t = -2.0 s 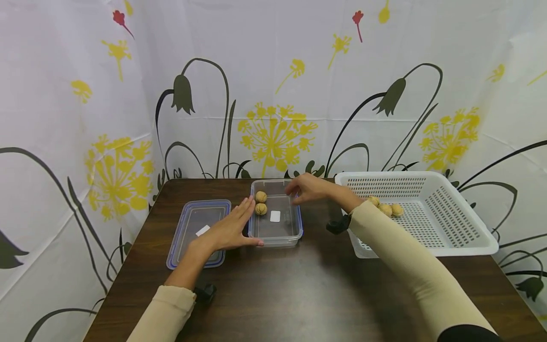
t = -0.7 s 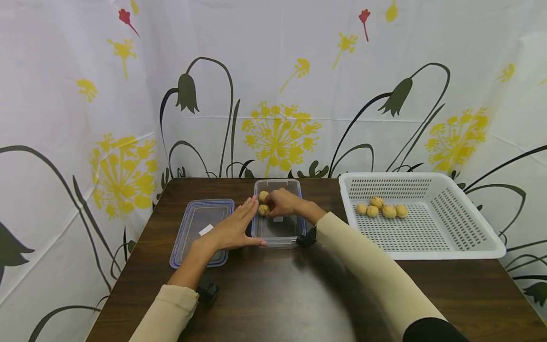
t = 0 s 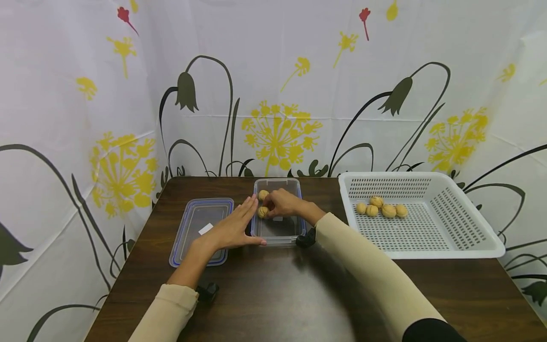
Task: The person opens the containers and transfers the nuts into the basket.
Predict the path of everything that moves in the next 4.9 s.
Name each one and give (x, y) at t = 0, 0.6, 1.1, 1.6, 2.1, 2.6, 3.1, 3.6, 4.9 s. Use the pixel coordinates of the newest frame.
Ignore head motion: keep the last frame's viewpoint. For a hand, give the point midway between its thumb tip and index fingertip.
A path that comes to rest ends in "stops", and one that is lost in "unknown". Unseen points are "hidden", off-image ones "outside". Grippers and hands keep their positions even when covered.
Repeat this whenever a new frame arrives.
walnut: (263, 212) (267, 213) (278, 207) (288, 205) (303, 203) (325, 203) (347, 197) (368, 195) (391, 199)
right hand: (255, 213) (257, 212) (267, 208) (278, 205) (293, 202) (314, 203) (336, 197) (355, 196) (377, 199)

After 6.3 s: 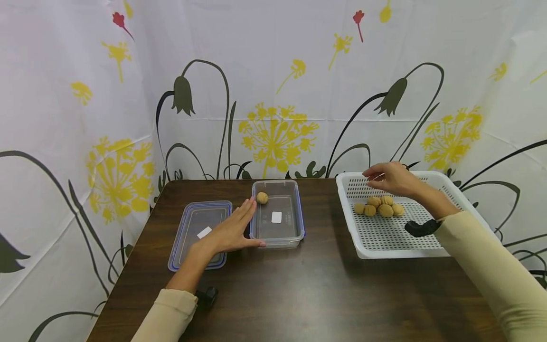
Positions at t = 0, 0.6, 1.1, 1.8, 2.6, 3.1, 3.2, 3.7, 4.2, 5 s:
walnut: (262, 199) (262, 199) (262, 199) (262, 199) (262, 199) (262, 199) (262, 201) (262, 210) (262, 214) (267, 217)
right hand: (354, 180) (326, 177) (298, 181) (272, 188) (258, 198) (255, 201) (255, 202) (252, 210) (252, 215) (257, 218)

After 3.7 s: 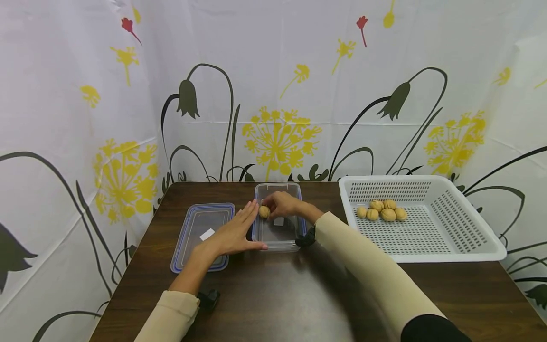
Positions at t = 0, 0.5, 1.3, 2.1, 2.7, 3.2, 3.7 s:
walnut: (264, 212) (264, 216) (269, 219) (285, 212) (316, 206) (349, 194) (369, 197)
right hand: (255, 212) (254, 217) (260, 220) (275, 214) (306, 206) (337, 196) (356, 199)

